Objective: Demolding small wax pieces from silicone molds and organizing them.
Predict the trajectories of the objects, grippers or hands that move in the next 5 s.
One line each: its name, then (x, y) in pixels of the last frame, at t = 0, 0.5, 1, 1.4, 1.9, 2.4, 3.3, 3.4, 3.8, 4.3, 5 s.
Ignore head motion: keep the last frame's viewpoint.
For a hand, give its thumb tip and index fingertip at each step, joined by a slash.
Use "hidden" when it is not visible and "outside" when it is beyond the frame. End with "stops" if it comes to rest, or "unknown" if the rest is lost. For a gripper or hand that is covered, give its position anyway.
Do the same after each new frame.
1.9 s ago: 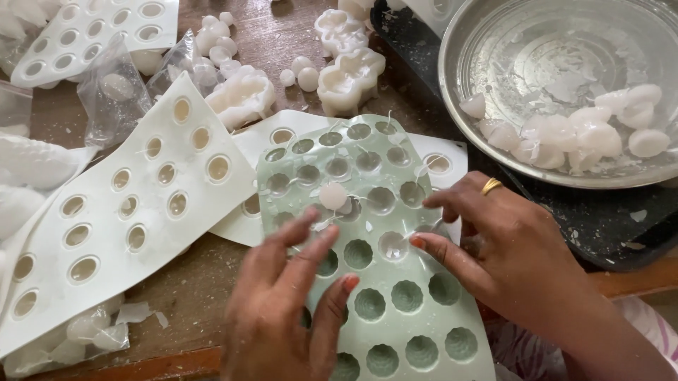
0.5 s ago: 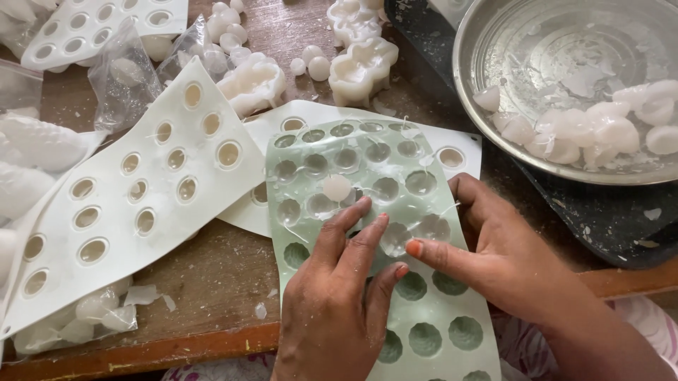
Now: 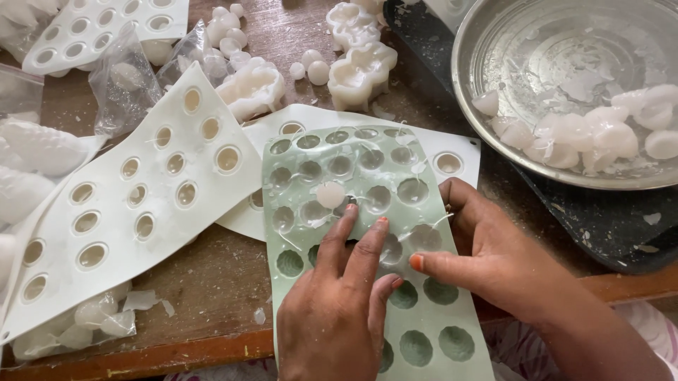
green silicone mold: (366, 252) (362, 243) (370, 245) (373, 244) (377, 242) (375, 242) (379, 244) (377, 243) (371, 248) (371, 240) (368, 250)
small white wax piece: (390, 250) (394, 250) (406, 254) (413, 253) (424, 260) (409, 249) (399, 243) (395, 241) (379, 239) (408, 259) hidden
left hand: (396, 287)/(376, 223) (396, 282)/(384, 225) (401, 282)/(392, 224) (408, 276)/(401, 221) (415, 278)/(413, 230) (417, 268)/(398, 227) (407, 258)/(395, 227) (403, 257)/(393, 228) (377, 250)/(384, 226) (396, 278)/(388, 232) (309, 225)/(267, 187)
right hand: (418, 261)/(408, 202) (417, 264)/(406, 210) (422, 264)/(416, 201) (421, 262)/(412, 190) (415, 258)/(415, 188) (453, 269)/(425, 226) (439, 270)/(410, 236) (439, 269)/(407, 236) (445, 284)/(428, 248) (409, 287)/(396, 239) (438, 224)/(447, 183)

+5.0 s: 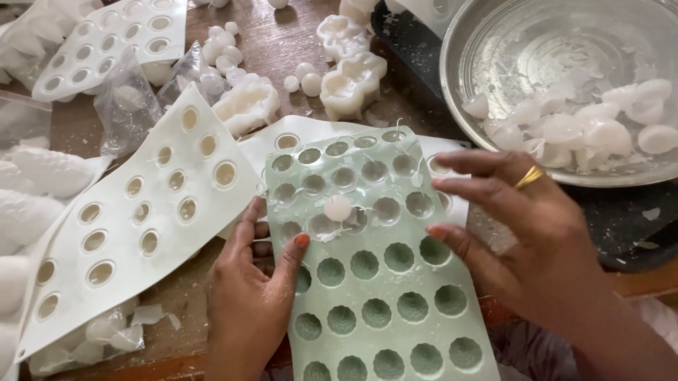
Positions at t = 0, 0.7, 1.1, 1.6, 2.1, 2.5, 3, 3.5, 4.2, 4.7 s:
green silicone mold: (366, 259) (392, 269) (403, 270) (416, 257) stops
small white wax piece: (338, 207) (338, 207) (412, 241) hidden hidden hidden hidden hidden hidden hidden
small white wax piece: (290, 231) (290, 231) (290, 231) (290, 231) (290, 231) (345, 264) (356, 265) (372, 253) (426, 289) (417, 283)
left hand: (306, 236)/(264, 200) (332, 243)/(313, 207) (341, 247)/(323, 231) (343, 261)/(345, 244) (338, 250)/(334, 245) (335, 243)/(334, 239) (346, 244)/(342, 240) (336, 238)/(332, 235) (362, 250)/(375, 240) (358, 251)/(371, 233)
right hand: (432, 234)/(439, 193) (391, 269)/(399, 190) (397, 270)/(407, 226) (365, 312)/(364, 263) (359, 283)/(364, 237) (360, 282)/(345, 238) (351, 281)/(364, 241) (371, 257)/(390, 221) (419, 227)/(412, 217) (374, 288)/(382, 228)

